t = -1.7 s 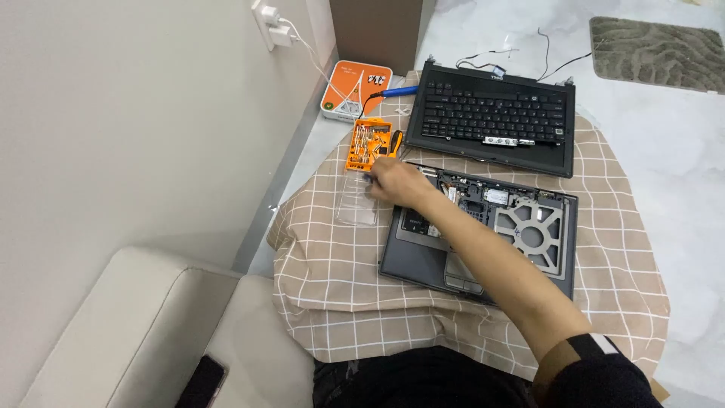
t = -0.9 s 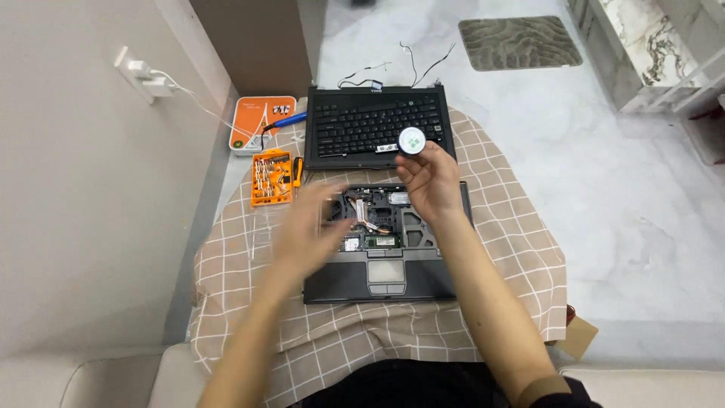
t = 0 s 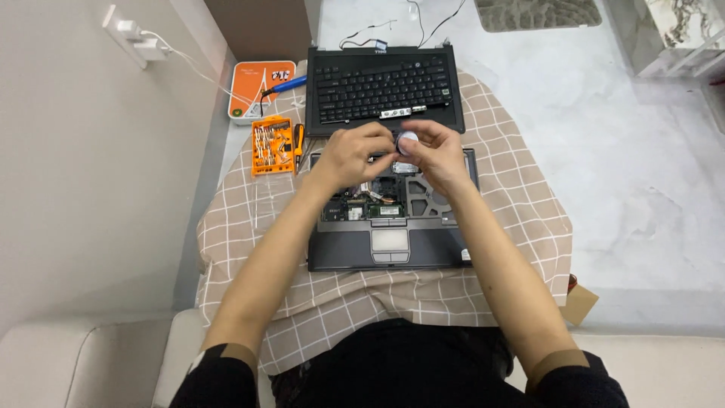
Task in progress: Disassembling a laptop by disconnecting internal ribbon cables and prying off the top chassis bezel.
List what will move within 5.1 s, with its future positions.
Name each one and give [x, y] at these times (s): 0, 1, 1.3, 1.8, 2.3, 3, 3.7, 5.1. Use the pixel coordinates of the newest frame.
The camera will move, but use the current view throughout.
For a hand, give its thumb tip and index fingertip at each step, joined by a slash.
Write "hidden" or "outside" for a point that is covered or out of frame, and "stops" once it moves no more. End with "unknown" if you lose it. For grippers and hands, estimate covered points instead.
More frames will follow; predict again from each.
round blue coin battery with white label: [407, 142] [374, 218] [365, 205] [358, 234] [379, 231] [364, 234] [363, 193] [411, 186]
dark gray laptop palmrest bezel: [391, 210] [390, 197] [392, 189] [401, 191] [400, 189] [397, 198] [392, 211] [394, 209]
small crumpled white tissue: hidden [332, 185] [327, 187] [350, 194] hidden hidden hidden hidden
left hand: [393, 153]/[392, 156] [356, 171]/[351, 169] [355, 175]/[350, 177] [374, 179]/[367, 167] [383, 161]/[389, 160] [364, 172]/[372, 168] [337, 147]/[342, 148] [361, 186]/[365, 183]
right hand: [402, 143]/[405, 124] [403, 149]/[403, 135] [415, 137]/[411, 125] [424, 139]/[417, 129] [402, 162]/[404, 146] [377, 173]/[374, 158] [381, 169]/[379, 161] [383, 191]/[380, 184]

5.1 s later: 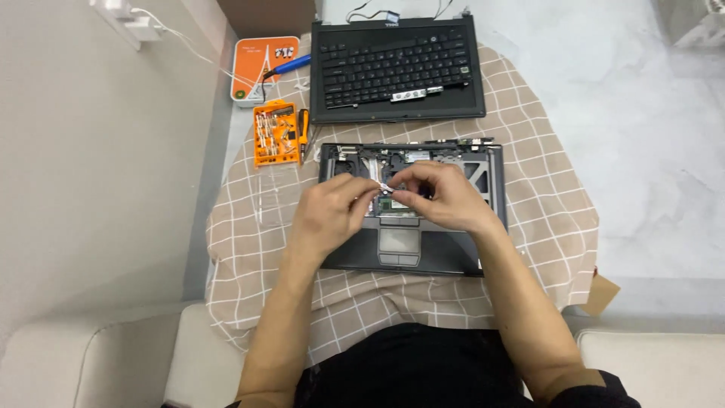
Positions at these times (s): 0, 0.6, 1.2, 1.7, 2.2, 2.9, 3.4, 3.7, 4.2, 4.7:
round blue coin battery with white label: [426, 190] hidden hidden hidden [288, 141] stops
small crumpled white tissue: hidden hidden hidden [210, 214] [248, 234] [296, 259] [332, 225] [345, 184] hidden hidden
left hand: [374, 194]/[378, 190] [385, 198]/[387, 195] [303, 156]/[305, 151] [223, 186]/[224, 185] [212, 212]/[218, 213] [277, 216]/[281, 220] [338, 190]/[322, 183] [366, 174]/[357, 163] [380, 172]/[384, 166] [383, 171]/[387, 168]
right hand: [396, 197]/[393, 189] [399, 200]/[400, 200] [386, 167]/[387, 166] [276, 159]/[277, 151] [396, 163]/[399, 155] [391, 166]/[391, 163] [398, 173]/[405, 153] [400, 177]/[414, 148] [405, 163]/[412, 169] [402, 182]/[399, 168]

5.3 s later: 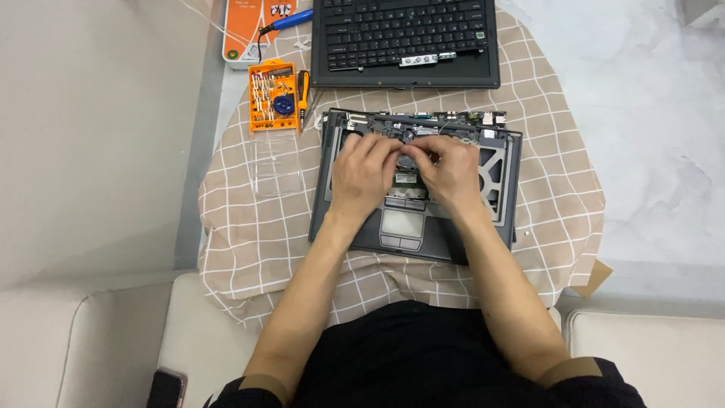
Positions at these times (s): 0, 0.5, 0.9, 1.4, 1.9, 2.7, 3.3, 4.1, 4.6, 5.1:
small crumpled white tissue: hidden hidden hidden hidden [349, 180] [372, 170] hidden hidden hidden hidden
left hand: [396, 151]/[400, 146] [320, 108]/[319, 108] [306, 101]/[299, 90] [394, 170]/[395, 165] [377, 163]/[376, 161] [392, 161]/[396, 158] [398, 146]/[414, 139] [396, 137]/[395, 127] [404, 135]/[399, 132] [395, 156]/[401, 144]
right hand: [406, 149]/[409, 148] [383, 153]/[383, 152] [400, 178]/[399, 174] [410, 177]/[410, 165] [399, 146]/[424, 131] [417, 157]/[419, 142] [414, 147]/[417, 143] [430, 131]/[440, 134] [438, 130]/[447, 141] [436, 130]/[447, 137]

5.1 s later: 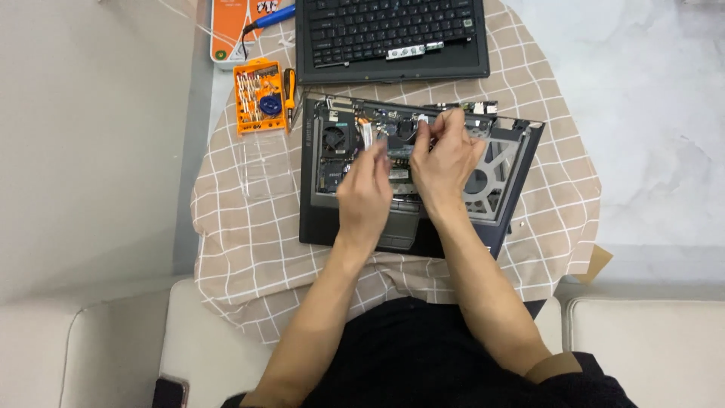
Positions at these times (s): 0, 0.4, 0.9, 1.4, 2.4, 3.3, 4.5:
dark gray laptop palmrest bezel: [410, 181] [409, 176] [410, 175] [409, 179] [415, 177] [422, 168] [420, 167]
small crumpled white tissue: hidden [403, 212] [405, 193] [397, 188] [401, 186] [395, 171] [375, 141]
left hand: [380, 150]/[385, 138] [402, 160]/[393, 136] [402, 145]/[390, 123] [417, 144]/[410, 134] [408, 133]/[398, 133] [422, 152]/[390, 128] [390, 122]/[387, 122]
right hand: [423, 121]/[434, 128] [424, 120]/[436, 125] [428, 125]/[438, 122] [429, 130]/[441, 128] [466, 133]/[463, 118] [427, 125]/[428, 121] [420, 104]/[423, 110]

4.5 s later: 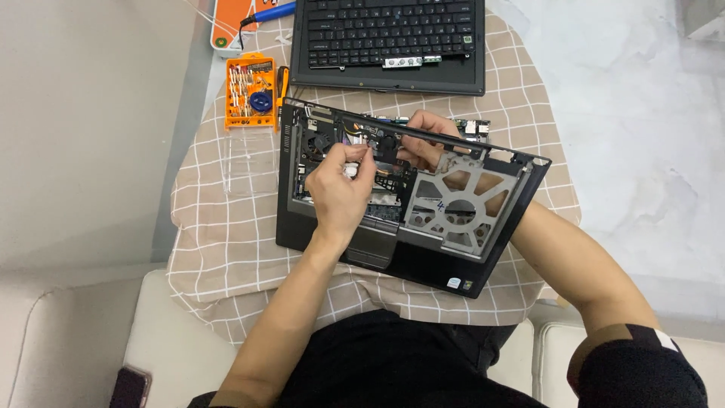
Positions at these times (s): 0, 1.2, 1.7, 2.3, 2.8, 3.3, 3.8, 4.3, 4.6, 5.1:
dark gray laptop palmrest bezel: [397, 198] [395, 196] [389, 191] [389, 196] [390, 200] [378, 193] [377, 198] [369, 195] stops
left hand: [368, 152]/[365, 152] [400, 141]/[401, 142] [398, 145]/[411, 139] [406, 145]/[412, 138] [405, 145]/[407, 140] [405, 136]/[404, 136] [398, 130]/[394, 135] [398, 126]/[384, 135] [394, 133]/[382, 134] [396, 143]/[392, 140]
right hand: [402, 134]/[405, 139] [411, 139]/[419, 149] [408, 132]/[411, 150] [418, 141]/[417, 147] [410, 131]/[416, 146] [414, 128]/[417, 135] [407, 130]/[407, 133] [405, 130]/[401, 137] stops

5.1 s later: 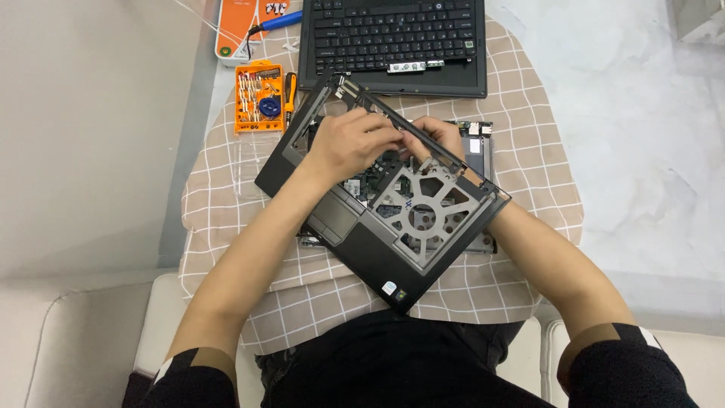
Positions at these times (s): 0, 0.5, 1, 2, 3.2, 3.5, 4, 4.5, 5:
left hand: [398, 137]/[395, 134] [397, 130]/[386, 128] [399, 127]/[386, 130] [393, 137]/[391, 135] [387, 142]/[387, 141] [385, 140]/[388, 139] [381, 141]/[382, 140] stops
right hand: [405, 130]/[403, 137] [401, 132]/[402, 138] [394, 139]/[396, 139] [395, 140]/[398, 138] [407, 157]/[404, 137] [397, 151]/[395, 140] [399, 149]/[396, 147] stops

